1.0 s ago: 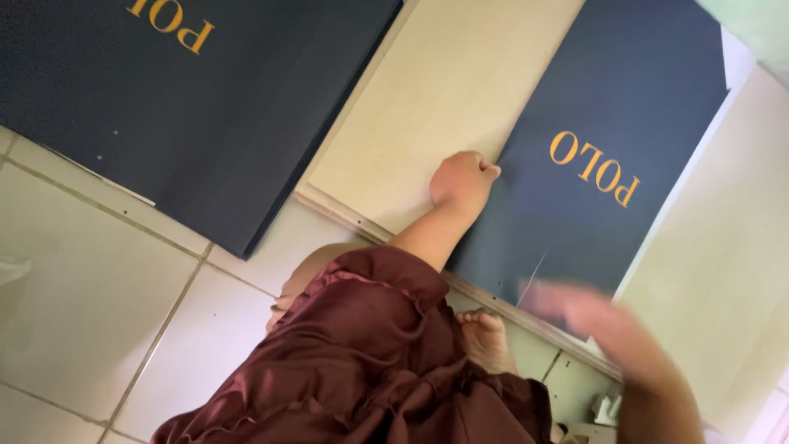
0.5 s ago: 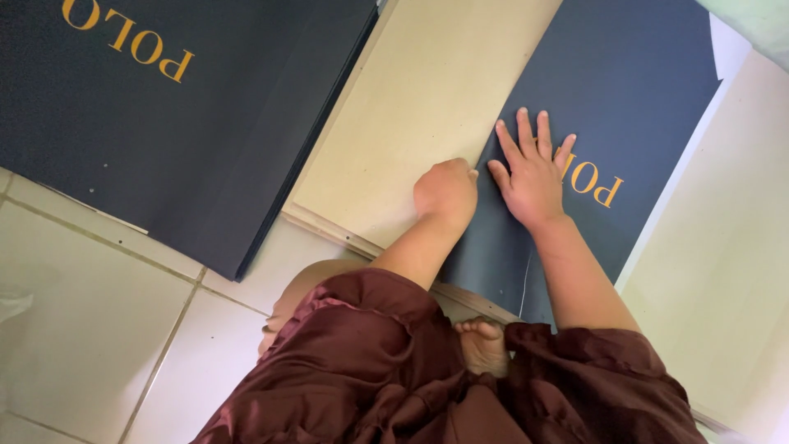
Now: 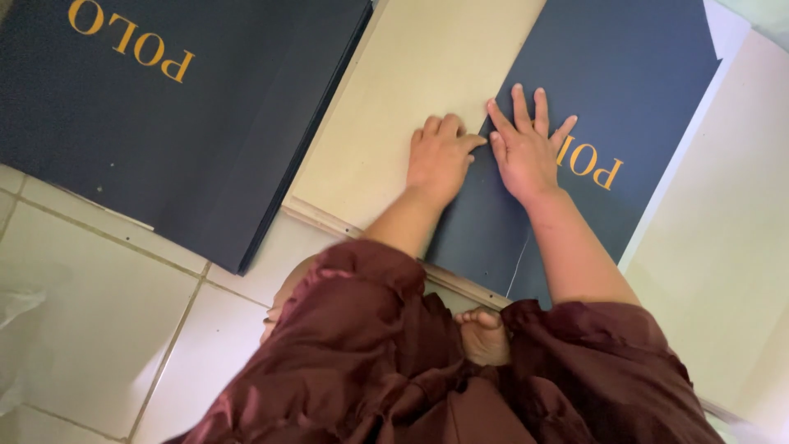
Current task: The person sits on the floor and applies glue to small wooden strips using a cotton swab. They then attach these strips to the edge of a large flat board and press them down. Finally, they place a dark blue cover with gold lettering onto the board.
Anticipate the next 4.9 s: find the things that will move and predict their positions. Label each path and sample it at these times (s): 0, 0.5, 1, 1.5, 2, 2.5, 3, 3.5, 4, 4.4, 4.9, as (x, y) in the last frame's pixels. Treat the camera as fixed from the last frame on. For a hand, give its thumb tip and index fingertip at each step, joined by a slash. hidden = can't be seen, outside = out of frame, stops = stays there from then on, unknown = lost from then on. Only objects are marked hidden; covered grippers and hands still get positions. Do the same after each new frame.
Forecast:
navy paper bag sheet with gold POLO lettering: (589, 138) (592, 137) (587, 142) (573, 133) (574, 128) (578, 122) (576, 119) (570, 120) (571, 117) stops
left hand: (470, 156)/(478, 142) (459, 138)/(484, 146) (433, 174)/(460, 178) (449, 159)/(465, 166) (448, 162)/(461, 144) (447, 200)/(425, 201) (440, 201)/(432, 207) (425, 193)/(416, 199) (423, 187)/(416, 190) (450, 135)/(458, 139) (450, 150)/(458, 138)
right hand: (496, 133)/(491, 104) (500, 130)/(493, 101) (498, 134)/(491, 105) (453, 219)/(445, 194) (441, 220)/(455, 186) (444, 241)/(459, 241) (448, 214)/(447, 184) (447, 186)/(443, 157) (443, 186)/(437, 163) (442, 184)/(436, 170) (422, 219)/(414, 206)

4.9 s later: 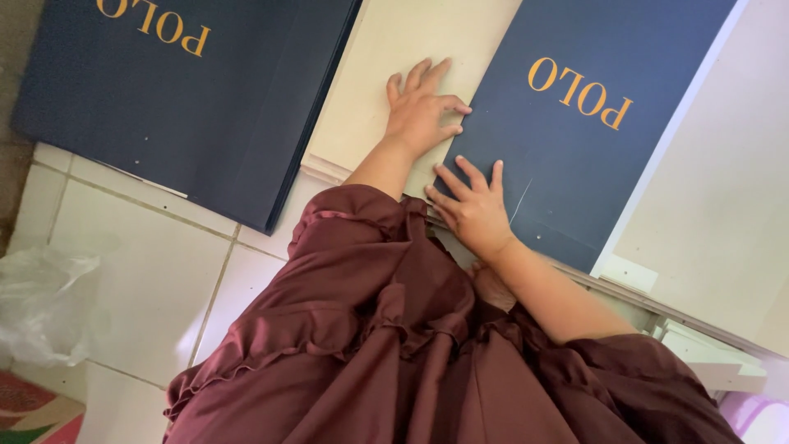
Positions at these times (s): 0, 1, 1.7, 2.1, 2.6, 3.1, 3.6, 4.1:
navy paper bag sheet with gold POLO lettering: (587, 79) (555, 85) (587, 65) (552, 94) (558, 111) (540, 98) stops
left hand: (461, 130)/(468, 117) (470, 90)/(451, 51) (467, 68)/(454, 61) (440, 112)/(430, 73) (577, 161)/(554, 152) (551, 166)/(526, 152) (564, 169)/(544, 168) (563, 172)/(544, 172)
right hand: (436, 203)/(428, 190) (493, 272)/(492, 252) (679, 293)/(642, 282) (685, 301)/(699, 289) (551, 311)/(565, 279) (579, 224)/(627, 198) (600, 219)/(648, 200) (616, 182)/(669, 159)

